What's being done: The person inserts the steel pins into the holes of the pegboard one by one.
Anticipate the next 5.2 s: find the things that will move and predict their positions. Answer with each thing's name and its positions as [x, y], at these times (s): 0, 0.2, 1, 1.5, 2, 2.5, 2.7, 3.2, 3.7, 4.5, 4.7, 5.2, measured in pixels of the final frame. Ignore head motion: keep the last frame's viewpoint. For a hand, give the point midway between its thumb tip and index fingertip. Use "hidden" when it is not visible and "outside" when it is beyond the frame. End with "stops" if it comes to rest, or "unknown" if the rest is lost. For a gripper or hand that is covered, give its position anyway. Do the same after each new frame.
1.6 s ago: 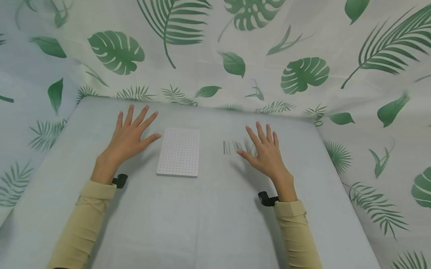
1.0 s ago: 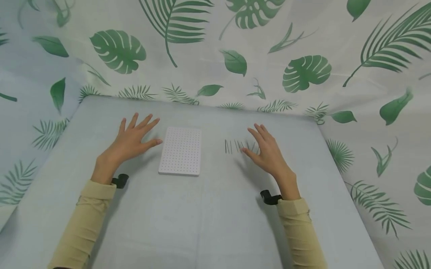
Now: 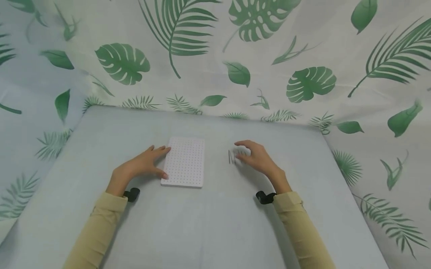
thin steel pin: [229, 157] [229, 157] [228, 154] [229, 152] [230, 149] [228, 147] [228, 147] [222, 147] [214, 145] [198, 144] [194, 144] [189, 144]
right hand: [243, 150] [240, 150] [235, 155] [236, 152] [238, 148] [236, 147] [235, 147] [230, 147] [221, 144] [207, 139] [204, 139] [199, 140]

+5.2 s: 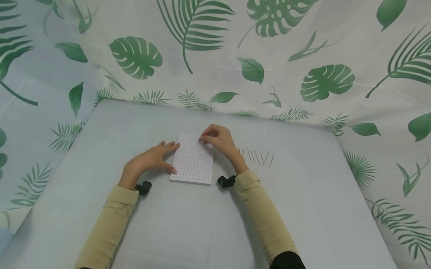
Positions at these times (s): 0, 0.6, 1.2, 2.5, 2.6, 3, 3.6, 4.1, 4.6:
right hand: [209, 137] [206, 139] [206, 141] [234, 144] [237, 145] [247, 150] [247, 153] stops

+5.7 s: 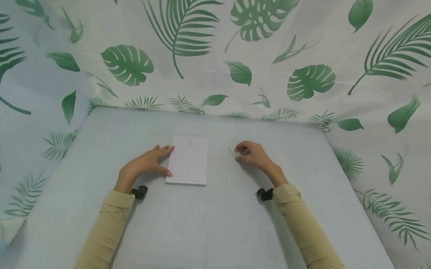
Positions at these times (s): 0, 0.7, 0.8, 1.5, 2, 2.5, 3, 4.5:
thin steel pin: [236, 154] [236, 150] [235, 149] [221, 145] [211, 144] [203, 145] [197, 145] [189, 145]
right hand: [243, 153] [243, 150] [242, 149] [228, 144] [218, 143] [211, 143] [206, 143] [197, 144]

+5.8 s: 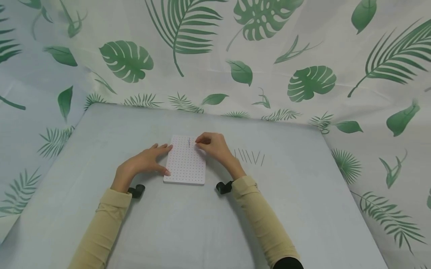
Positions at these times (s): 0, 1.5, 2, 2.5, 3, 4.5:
right hand: [204, 144] [231, 150] [241, 151] [241, 154] [240, 152] [240, 147]

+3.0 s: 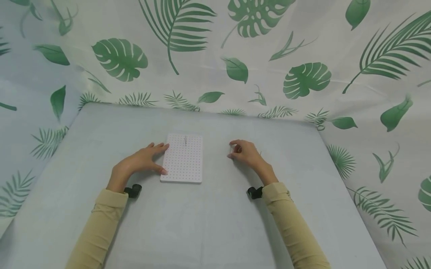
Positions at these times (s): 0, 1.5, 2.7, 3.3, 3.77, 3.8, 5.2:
thin steel pin: [230, 150] [229, 146] [210, 145] [198, 144] [194, 143] [194, 143] [185, 144]
right hand: [236, 150] [236, 145] [218, 141] [206, 140] [201, 142] [201, 141] [192, 144]

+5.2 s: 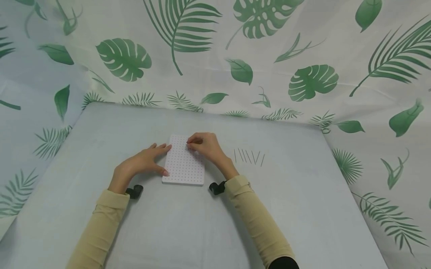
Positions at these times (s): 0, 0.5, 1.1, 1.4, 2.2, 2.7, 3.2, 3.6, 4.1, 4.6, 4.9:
right hand: [195, 145] [196, 145] [208, 148] [216, 149] [231, 149] [240, 152] stops

